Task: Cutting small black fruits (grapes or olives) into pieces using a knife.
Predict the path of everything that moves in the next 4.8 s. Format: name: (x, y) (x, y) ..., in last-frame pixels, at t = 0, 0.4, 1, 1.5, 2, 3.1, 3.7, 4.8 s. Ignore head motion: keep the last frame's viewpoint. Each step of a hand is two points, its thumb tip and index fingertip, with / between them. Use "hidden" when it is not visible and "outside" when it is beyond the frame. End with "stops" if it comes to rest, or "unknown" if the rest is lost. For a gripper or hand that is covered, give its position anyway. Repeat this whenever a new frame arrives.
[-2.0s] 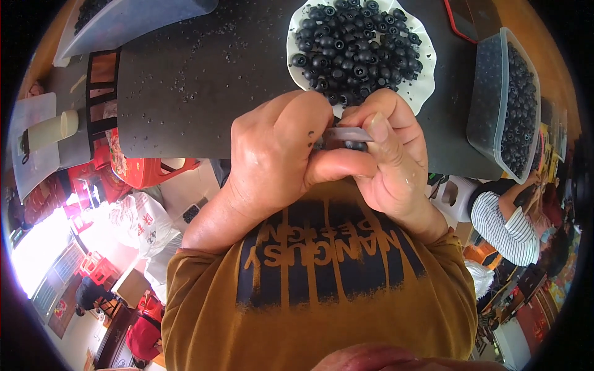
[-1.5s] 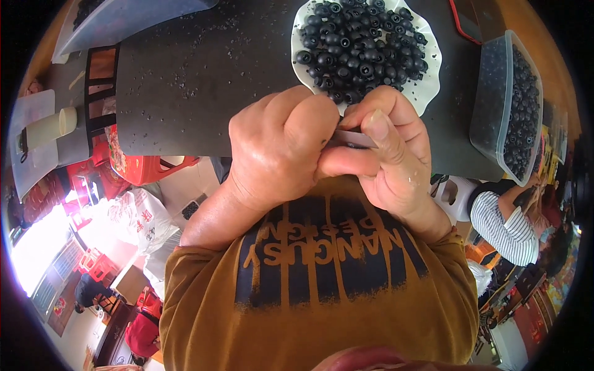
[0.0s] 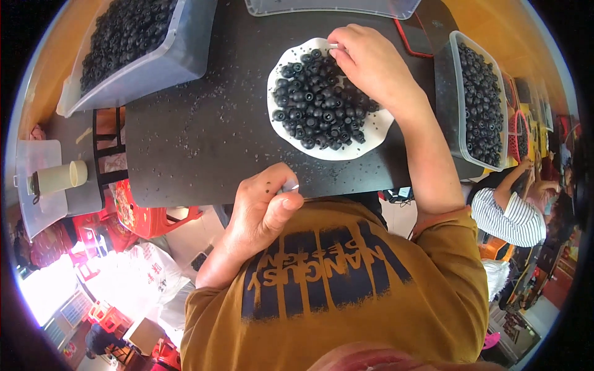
small knife with pale green handle: (290, 186) (285, 181) (302, 170) (308, 175) (311, 175) (322, 182) (326, 172) (302, 171)
small round black fruit: hidden (334, 60) (322, 163) (324, 174) (321, 181) (324, 190) (323, 181) hidden
left hand: (297, 202)/(291, 195) (297, 194)/(290, 192) (322, 185)/(314, 178) (336, 203)/(311, 179) (341, 210)/(307, 177) (346, 208)/(303, 177) (343, 192)/(303, 168) (326, 181)/(294, 178)
right hand: (340, 50)/(342, 44) (336, 62)/(338, 54) (338, 164)/(328, 142) (344, 163)/(322, 157) (336, 170)/(319, 165) (345, 175)/(325, 178) (343, 161)/(326, 169) (474, 94)/(484, 83)

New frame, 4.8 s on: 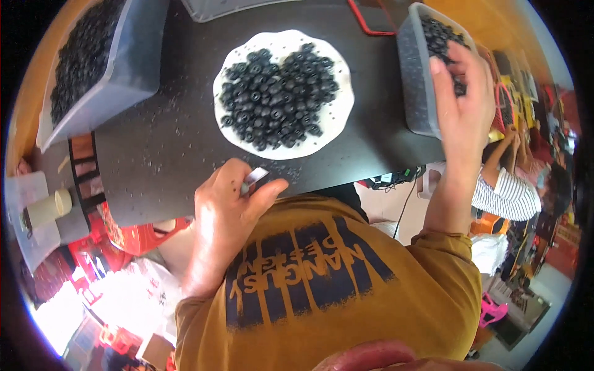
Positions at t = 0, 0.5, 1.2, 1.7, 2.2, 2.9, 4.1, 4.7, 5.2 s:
small knife with pale green handle: (252, 178) (261, 182) (250, 179) (239, 169) (243, 174) (246, 176) (263, 190) (239, 173) (242, 180)
small round black fruit: hidden (294, 60) (284, 53) (258, 151) (249, 178) (246, 184) (245, 186) hidden hidden
left hand: (279, 185)/(245, 186) (279, 188)/(249, 192) (266, 186)/(239, 190) (276, 185)/(237, 182) (277, 195)/(236, 176) (280, 203)/(231, 177) (283, 199)/(237, 185) (251, 185)/(247, 189) (247, 189)/(247, 199)
right hand: (437, 66)/(449, 52) (301, 59)/(298, 52) (288, 57)/(277, 42) (279, 141)/(250, 139) (260, 159)/(242, 161) (260, 156)/(246, 165) (256, 163)/(256, 172) (265, 160)/(268, 174) (474, 27)/(472, 30)

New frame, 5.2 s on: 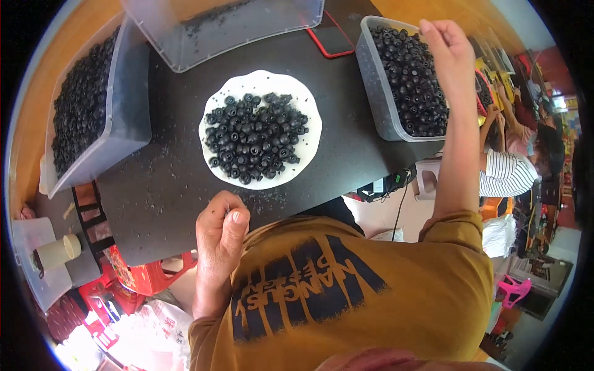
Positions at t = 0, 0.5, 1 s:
right hand: (425, 26)/(426, 30) (315, 118)/(319, 108) (303, 123)/(301, 111)

